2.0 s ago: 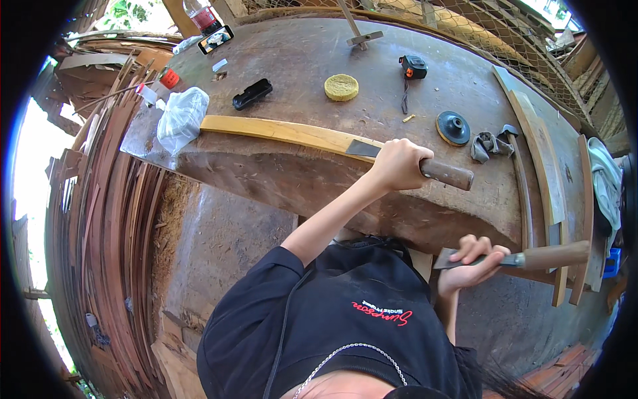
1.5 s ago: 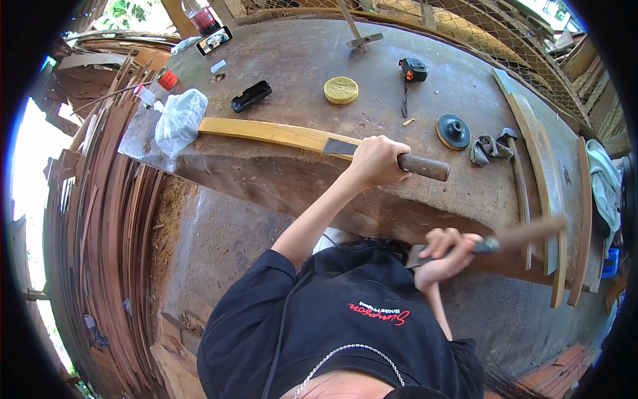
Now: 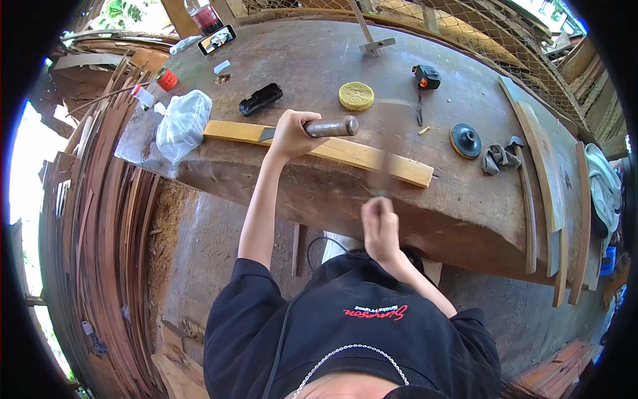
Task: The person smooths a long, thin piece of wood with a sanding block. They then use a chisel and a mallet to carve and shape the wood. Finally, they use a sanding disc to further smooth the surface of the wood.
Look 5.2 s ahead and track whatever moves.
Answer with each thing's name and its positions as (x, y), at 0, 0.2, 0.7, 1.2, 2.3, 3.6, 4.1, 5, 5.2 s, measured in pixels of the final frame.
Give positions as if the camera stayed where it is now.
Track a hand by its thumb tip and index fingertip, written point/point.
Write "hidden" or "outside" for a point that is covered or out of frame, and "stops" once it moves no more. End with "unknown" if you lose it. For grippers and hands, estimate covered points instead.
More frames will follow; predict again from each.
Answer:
chisel with dark wooden handle: (302, 130) (282, 128) (262, 124) (249, 120) (238, 118) (378, 132) stops
wide chisel with wooden handle and metal ferrule: (380, 191) (406, 183) (366, 181) (369, 162) (326, 158) (464, 174) (453, 148) stops
round black sanding disc: (466, 141) (466, 141) (466, 141) (466, 141) (466, 141) (466, 141) (464, 137) (380, 172) (364, 172)
long yellow wooden plank: (322, 148) (322, 148) (322, 148) (322, 148) (322, 148) (322, 148) (317, 141) (337, 156) (336, 156)
left hand: (325, 134)/(315, 130) (306, 131)/(297, 128) (286, 126)/(277, 124) (271, 122)/(260, 122) (257, 119)/(251, 116) (388, 134)/(388, 124) (378, 149)/(374, 146) (327, 140)/(326, 145) (326, 140)/(326, 147)
right hand: (390, 210)/(387, 212) (387, 196)/(386, 199) (357, 197)/(360, 199) (353, 180)/(351, 185) (304, 174)/(306, 176) (458, 189)/(466, 196) (460, 135)/(471, 123) (377, 172)/(382, 158) (366, 172)/(370, 158)

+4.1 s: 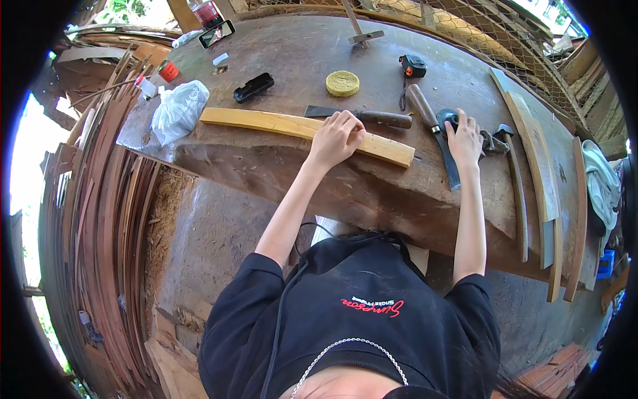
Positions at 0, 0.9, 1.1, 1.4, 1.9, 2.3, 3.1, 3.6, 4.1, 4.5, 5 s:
round black sanding disc: (451, 124) (362, 152) (346, 152) (403, 156) (426, 160) (371, 149) (422, 160) (423, 161) (401, 160) (347, 147) (349, 144)
long yellow wooden plank: (307, 129) (326, 141) stops
left hand: (363, 134)/(359, 131) (314, 125)/(314, 130) stops
right hand: (447, 122)/(458, 111) (360, 154)/(365, 140) (349, 153)/(354, 141) (396, 156)/(402, 144) (421, 156)/(427, 147) (372, 149)/(378, 138) (416, 156)/(421, 147) (416, 158)/(421, 151) (396, 157)/(403, 150) (347, 144)/(356, 139) (348, 140)/(355, 137)

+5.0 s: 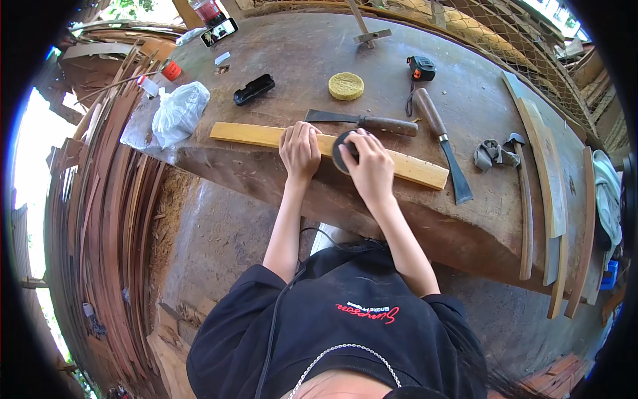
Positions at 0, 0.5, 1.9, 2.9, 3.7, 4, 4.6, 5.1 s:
round black sanding disc: (350, 153) (361, 156) (430, 176) (385, 173) (403, 152) (405, 170) (417, 166) (402, 168)
right hand: (349, 148)/(357, 144) (360, 151)/(366, 148) (427, 163)/(430, 161) (383, 166)/(389, 158) (395, 144)/(400, 140) (403, 163)/(406, 158) (410, 154)/(413, 151) (400, 156)/(403, 154)

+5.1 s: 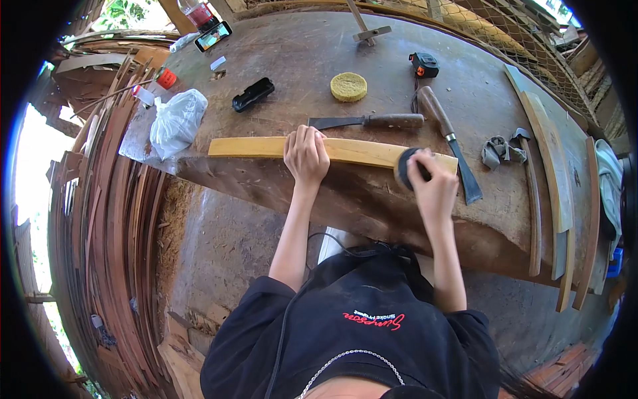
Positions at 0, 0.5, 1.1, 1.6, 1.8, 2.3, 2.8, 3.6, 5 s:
round black sanding disc: (414, 170) (410, 172) (431, 159) (428, 153) (375, 157) (372, 157) (382, 155) (448, 158) (395, 174)
right hand: (411, 158)/(414, 155) (408, 161)/(411, 157) (423, 147)/(427, 146) (422, 141)/(426, 140) (375, 146)/(379, 145) (375, 147)/(378, 146) (387, 145)/(389, 143) (443, 146)/(447, 143) (395, 163)/(397, 159)

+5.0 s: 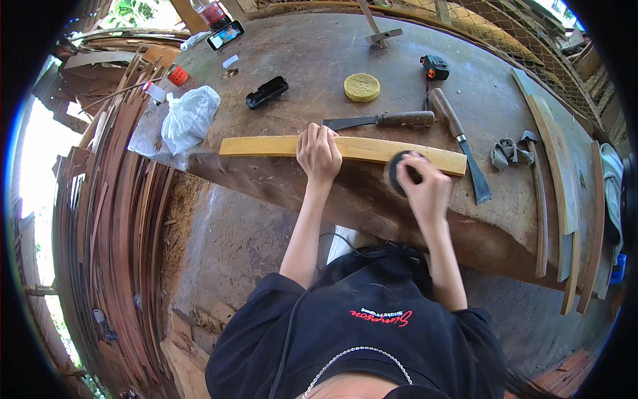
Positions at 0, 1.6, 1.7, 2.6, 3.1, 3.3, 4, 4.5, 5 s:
round black sanding disc: (406, 174) (405, 157) (448, 160) (370, 153) (371, 149) (438, 159) (438, 156) (442, 157) (429, 157)
right hand: (406, 163)/(408, 158) (405, 147)/(408, 142) (439, 147)/(442, 145) (373, 144)/(376, 141) (371, 141)/(373, 138) (435, 148)/(438, 145) (432, 146)/(433, 144) (434, 145)/(438, 142) (419, 152)/(432, 155)

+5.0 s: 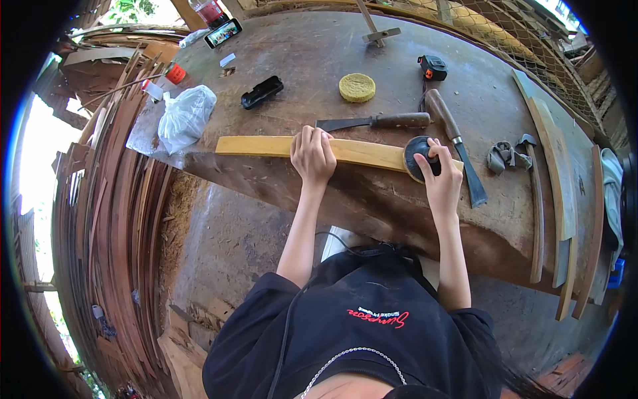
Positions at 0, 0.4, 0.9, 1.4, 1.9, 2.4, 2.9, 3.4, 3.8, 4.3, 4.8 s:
round black sanding disc: (423, 159) (373, 154) (345, 149) (321, 139) (342, 145) (365, 152) (374, 150) (360, 146) (261, 140) (258, 135) (259, 134)
left hand: (322, 133)/(326, 140) (319, 132)/(323, 138) (317, 130)/(321, 133) (322, 134)/(312, 125) (340, 135)/(331, 127) (357, 139)/(351, 134) (370, 139)/(362, 131) (359, 137)/(353, 135) (272, 129)/(265, 131) (267, 125)/(263, 130) (266, 124)/(260, 126)
right hand: (413, 154)/(426, 157) (372, 147)/(383, 144) (338, 152)/(355, 135) (398, 154)/(407, 132) (405, 154)/(413, 129) (409, 153)/(412, 130) (410, 152)/(413, 131) unknown

